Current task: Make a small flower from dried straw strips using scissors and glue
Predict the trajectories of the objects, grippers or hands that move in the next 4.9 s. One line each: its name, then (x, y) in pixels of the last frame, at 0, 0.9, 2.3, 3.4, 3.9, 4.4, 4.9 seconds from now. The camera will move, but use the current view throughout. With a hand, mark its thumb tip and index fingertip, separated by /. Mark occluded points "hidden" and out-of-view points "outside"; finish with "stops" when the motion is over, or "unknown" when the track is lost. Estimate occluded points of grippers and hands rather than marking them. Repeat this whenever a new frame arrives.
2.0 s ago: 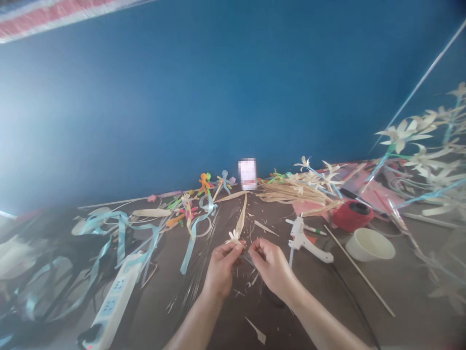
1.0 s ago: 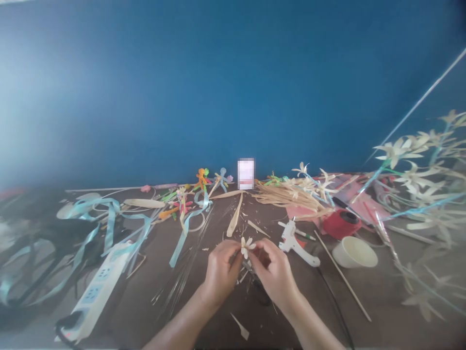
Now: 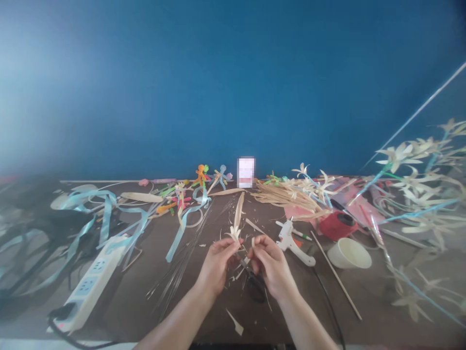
small straw flower: (235, 235) (234, 232) (240, 245) (241, 246) (244, 257) (247, 262) (250, 261)
left hand: (240, 243)/(242, 244) (238, 239)/(239, 239) (247, 254)/(244, 253) (246, 252)/(249, 255) (248, 258)/(252, 260) (248, 261)/(254, 259) (249, 262)/(256, 256)
right hand: (255, 245)/(257, 246) (242, 245)/(240, 247) (247, 253)/(245, 253) (251, 254)/(248, 253) (255, 259)/(246, 255) (254, 261)/(249, 261) (254, 262)/(248, 259)

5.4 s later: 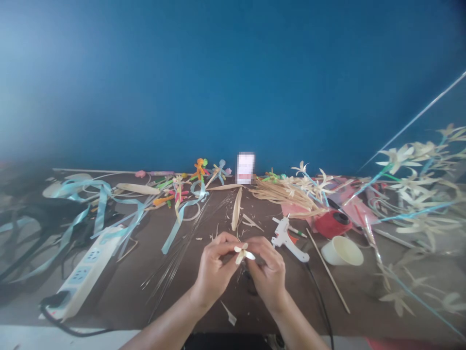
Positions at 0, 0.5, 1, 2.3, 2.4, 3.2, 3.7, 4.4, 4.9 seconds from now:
small straw flower: (243, 253) (242, 254) (235, 247) (221, 217) (218, 217) (223, 220) (220, 224) stops
left hand: (243, 254)/(249, 251) (240, 254)/(248, 250) (240, 251)/(243, 252) (226, 224)/(224, 224) (223, 224)/(221, 223) (225, 227)/(225, 225) (224, 230)/(225, 228) stops
right hand: (248, 253)/(241, 251) (248, 253)/(240, 251) (245, 254)/(240, 253) (272, 265)/(268, 270) (272, 287)/(271, 293) (262, 229)/(260, 232) (258, 231)/(254, 229) (258, 227)/(255, 229) unknown

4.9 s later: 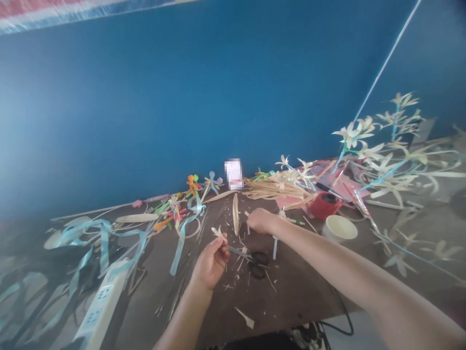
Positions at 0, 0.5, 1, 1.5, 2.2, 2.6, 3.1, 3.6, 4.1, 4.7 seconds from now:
small straw flower: (218, 233) (217, 234) (220, 232) (219, 232) (223, 233) (227, 235) (235, 234) (243, 242) (246, 247) (245, 252)
left hand: (222, 239)/(224, 236) (221, 240)/(223, 236) (224, 236)/(225, 232) (224, 237)/(225, 236) (231, 240)/(231, 238) (233, 242)/(233, 243) (239, 240)/(241, 244) (244, 247)/(246, 246) (244, 253)/(249, 252) (243, 256)/(247, 259)

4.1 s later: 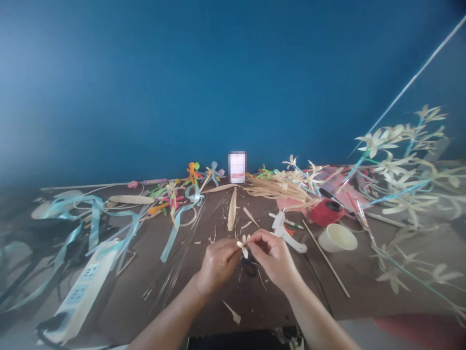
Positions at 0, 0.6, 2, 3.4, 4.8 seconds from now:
small straw flower: (244, 245) (242, 250) (224, 245) (229, 241) (241, 256)
small cut straw petal: (246, 226) (246, 226) (247, 225) (234, 248) hidden
left hand: (240, 250)/(247, 251) (239, 254)/(243, 257) (225, 250)/(228, 252) (235, 253)/(234, 255) (235, 260)/(239, 258)
right hand: (250, 243)/(248, 248) (247, 248)/(244, 252) (247, 230)/(250, 225) (245, 256)/(238, 255) (247, 266)/(238, 266)

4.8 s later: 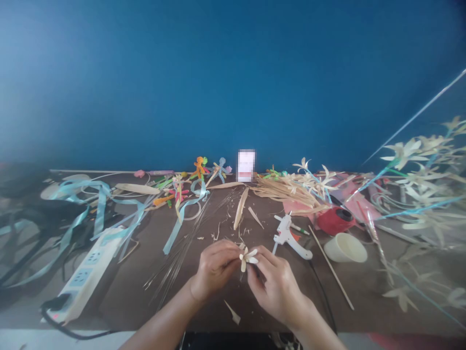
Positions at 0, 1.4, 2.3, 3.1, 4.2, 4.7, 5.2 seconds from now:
small straw flower: (247, 257) (242, 256) (243, 258) (245, 257) (234, 236) stops
white hot glue gun: (288, 236) (288, 236) (288, 236) (288, 236) (300, 248) (274, 266) (276, 266)
left hand: (240, 260)/(245, 258) (238, 260)/(241, 259) (241, 262)/(246, 260) (242, 260)/(248, 259) (237, 242)/(239, 248) (240, 245)/(241, 250) (242, 244)/(242, 249)
right hand: (253, 268)/(244, 266) (249, 261)/(245, 263) (250, 262)/(246, 264) (251, 263)/(248, 263) (303, 259)/(284, 249) (282, 282)/(269, 283) (283, 282)/(270, 282)

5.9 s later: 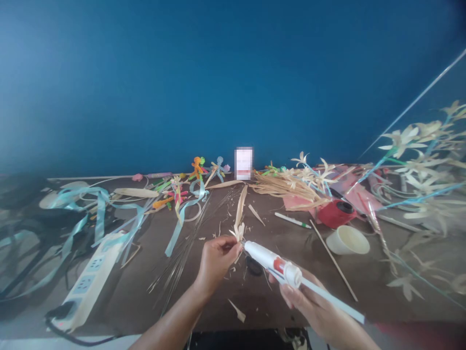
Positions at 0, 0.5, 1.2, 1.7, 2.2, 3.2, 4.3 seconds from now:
white hot glue gun: (275, 265) (273, 267) (273, 266) (274, 264) (275, 263) (290, 231) (296, 235)
right hand: (284, 287)/(274, 266) (285, 294)/(275, 265) (285, 292)/(276, 262) (284, 291)/(273, 266) (282, 286)/(272, 279) (295, 241)/(293, 228) (255, 254)/(246, 247)

